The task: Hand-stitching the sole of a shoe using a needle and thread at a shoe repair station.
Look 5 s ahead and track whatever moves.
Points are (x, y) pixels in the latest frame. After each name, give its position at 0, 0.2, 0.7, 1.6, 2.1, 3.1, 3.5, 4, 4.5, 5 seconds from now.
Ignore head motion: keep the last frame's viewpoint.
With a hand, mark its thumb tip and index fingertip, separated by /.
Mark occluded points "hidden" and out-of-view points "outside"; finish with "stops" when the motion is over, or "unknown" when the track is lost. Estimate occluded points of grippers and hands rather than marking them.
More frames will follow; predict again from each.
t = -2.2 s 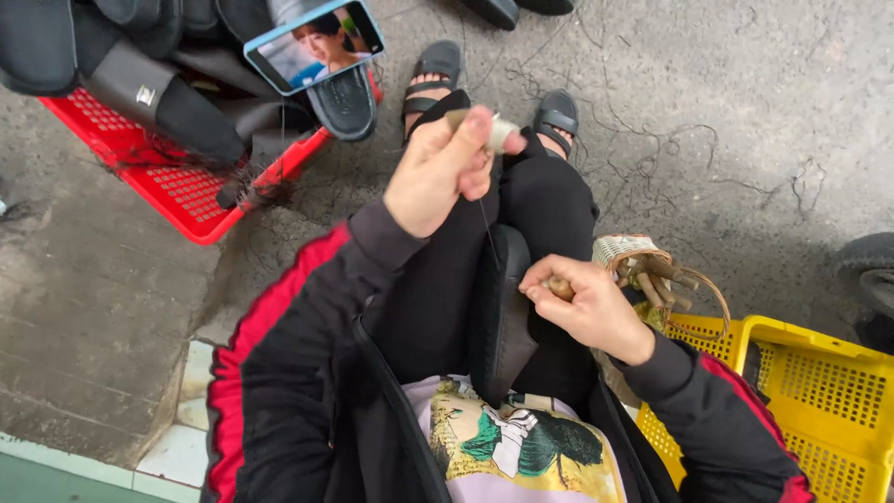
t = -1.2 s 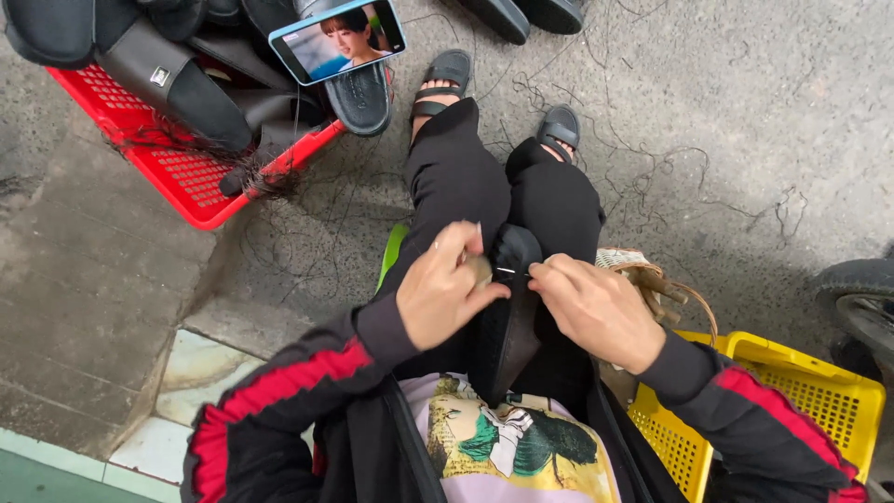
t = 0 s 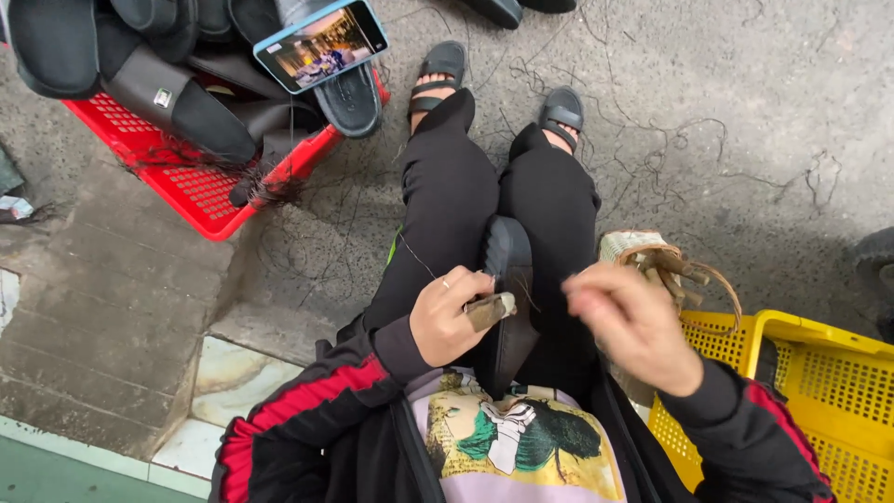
black and brown slide sandal: (508, 305) (508, 305) (508, 305) (508, 305) (498, 307) (500, 309) (492, 312) (502, 315) stops
wooden-handled stitching awl: (540, 285) (545, 287) (555, 289) (538, 282) (527, 279) (516, 279) (534, 293) (559, 311) (565, 285) (536, 283)
black stitching thread: (416, 257) (416, 262) (416, 250) (416, 229) (408, 246) (399, 270) (398, 267) (407, 262) stops
left hand: (506, 300)/(500, 307) (506, 300)/(499, 306) (482, 255)/(485, 280) (473, 264)/(476, 219) (503, 291)/(493, 243) (488, 286)/(483, 285) (503, 297)/(491, 271) (511, 294)/(500, 289) (502, 274)/(497, 267) (502, 273)/(495, 267)
right hand: (567, 305)/(552, 289) (530, 309)/(534, 286) (533, 297)/(531, 303) (558, 290)/(523, 270) (550, 291)/(525, 275) (525, 290)/(521, 273) (594, 308)/(544, 276) (530, 327)/(526, 318) (541, 275)/(549, 269) (516, 280)/(511, 280)

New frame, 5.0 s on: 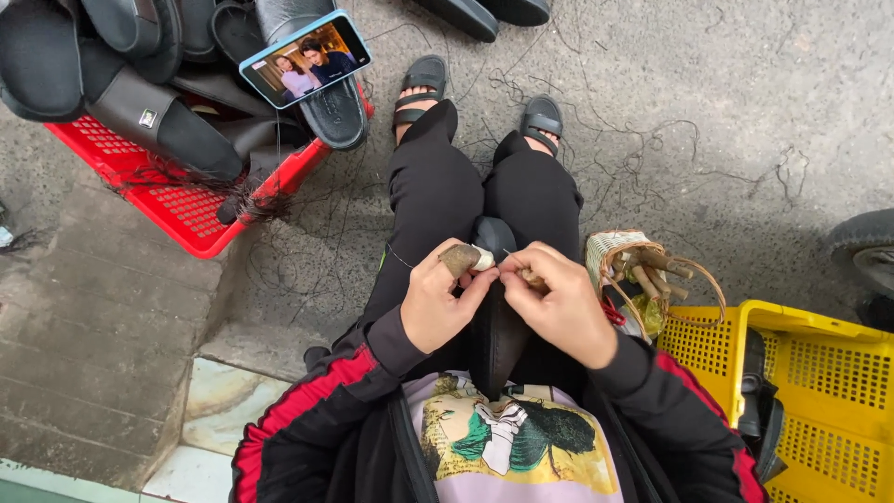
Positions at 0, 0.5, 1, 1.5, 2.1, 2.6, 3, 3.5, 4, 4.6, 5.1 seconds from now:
black stitching thread: (398, 257) (397, 253) (384, 239) (403, 248) (408, 252) (412, 255) (405, 255) (401, 254) hidden hidden hidden
red thread snips: (610, 310) (610, 310) (610, 310) (610, 310) (605, 303) (588, 302) (599, 291) (480, 318) hidden hidden (670, 393)
left hand: (494, 267)/(487, 261) (495, 266)/(489, 261) (435, 265)/(450, 287) (492, 284)/(470, 275) (496, 288)/(464, 288) (499, 288)/(468, 292) (496, 289)/(465, 288) (495, 287)/(470, 274) (449, 301)/(429, 279) (369, 286)/(353, 276) unknown
right hand: (508, 273)/(504, 273) (502, 282)/(508, 270) (510, 277)/(506, 283) (513, 271)/(505, 282) (625, 308)/(630, 303) (585, 313)/(588, 296) (605, 301)/(611, 265) (511, 284)/(501, 273) (625, 291)/(630, 269) (574, 310)/(577, 305) (610, 326)/(587, 290)

